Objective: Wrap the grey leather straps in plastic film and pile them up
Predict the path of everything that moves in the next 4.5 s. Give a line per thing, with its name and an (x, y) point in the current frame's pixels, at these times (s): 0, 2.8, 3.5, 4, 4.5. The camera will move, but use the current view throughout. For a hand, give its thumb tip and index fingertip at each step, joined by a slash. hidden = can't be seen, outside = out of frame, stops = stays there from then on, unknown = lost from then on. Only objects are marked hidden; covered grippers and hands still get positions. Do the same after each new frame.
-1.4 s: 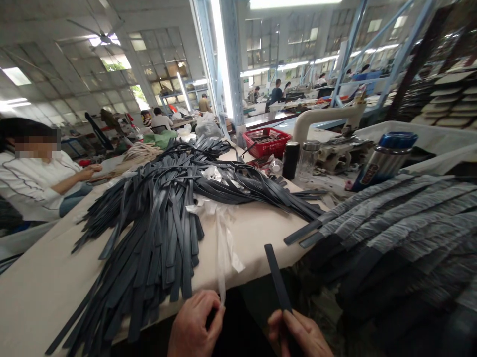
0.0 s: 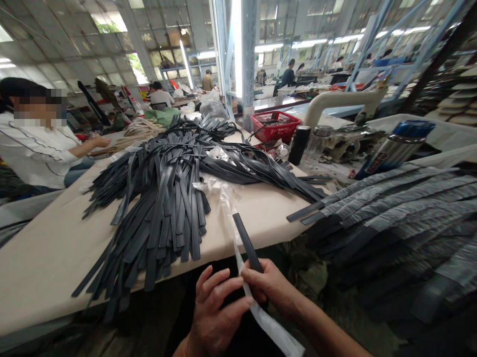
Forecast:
grey leather strap: (253, 260) hidden (144, 339) outside (160, 331)
clear plastic film sleeve: (252, 300) hidden hidden outside (142, 334)

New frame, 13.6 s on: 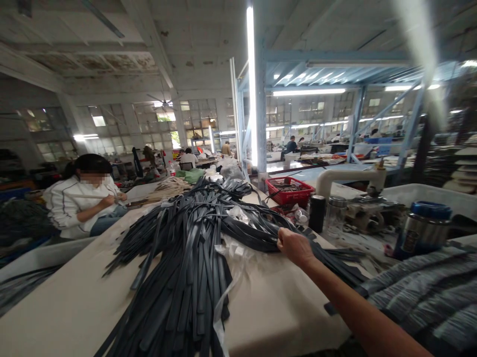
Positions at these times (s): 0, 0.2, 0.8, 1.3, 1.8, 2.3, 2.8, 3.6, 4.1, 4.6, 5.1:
grey leather strap: (280, 241) (266, 240) (265, 354) outside outside outside outside outside outside outside outside
clear plastic film sleeve: hidden hidden (225, 294) outside outside outside outside outside outside outside outside
right hand: (279, 237)/(280, 238) (266, 239)/(264, 238) unknown

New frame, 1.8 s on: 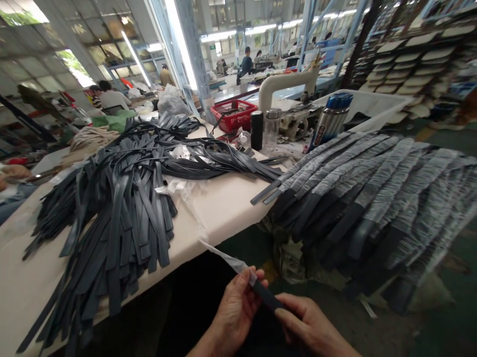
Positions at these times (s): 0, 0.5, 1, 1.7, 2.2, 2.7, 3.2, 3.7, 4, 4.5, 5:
grey leather strap: (268, 297) (284, 303) (282, 308) (280, 303) (313, 317) (282, 279) (275, 277) (275, 281) (273, 278) (275, 284) (270, 278)
clear plastic film sleeve: (233, 262) (229, 259) (228, 258) (240, 259) (282, 272) (290, 306) (289, 310) (288, 310) (288, 309) (290, 309) (290, 316)
left hand: (246, 269)/(250, 270) (244, 266)/(246, 265) (243, 266)/(247, 265) (262, 276)/(267, 279) (301, 289)/(306, 300) (275, 267)/(281, 274) (269, 261)/(275, 269) (268, 262)/(274, 268) (261, 257)/(267, 261) (252, 253)/(258, 255) (260, 262)/(266, 266)
right hand: (276, 308)/(272, 317) (302, 325)/(298, 339) (301, 328)/(298, 342) (289, 315)/(291, 333) (316, 314)/(312, 295) (285, 284)/(282, 269) (279, 281)/(275, 263) (280, 283)/(275, 264) (279, 279)/(275, 262) (294, 307)/(278, 286) (271, 277)/(262, 274)

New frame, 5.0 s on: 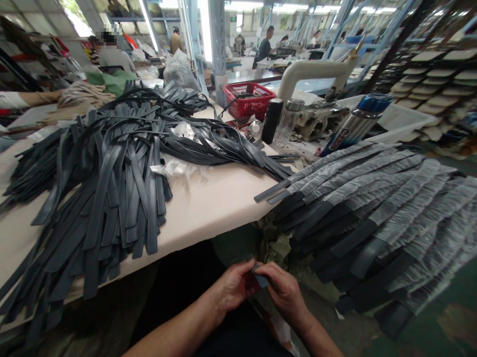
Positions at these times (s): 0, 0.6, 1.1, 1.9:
grey leather strap: (262, 279) (267, 282) (269, 290) (271, 275)
clear plastic film sleeve: (277, 321) (280, 315) (285, 314) (274, 301)
left hand: (253, 261)/(259, 266) (247, 249)/(256, 256) (264, 265)/(267, 267) (272, 281)/(272, 252)
right hand: (264, 279)/(254, 275) (287, 303)/(277, 306) (301, 350)/(301, 356) (271, 252)/(258, 252)

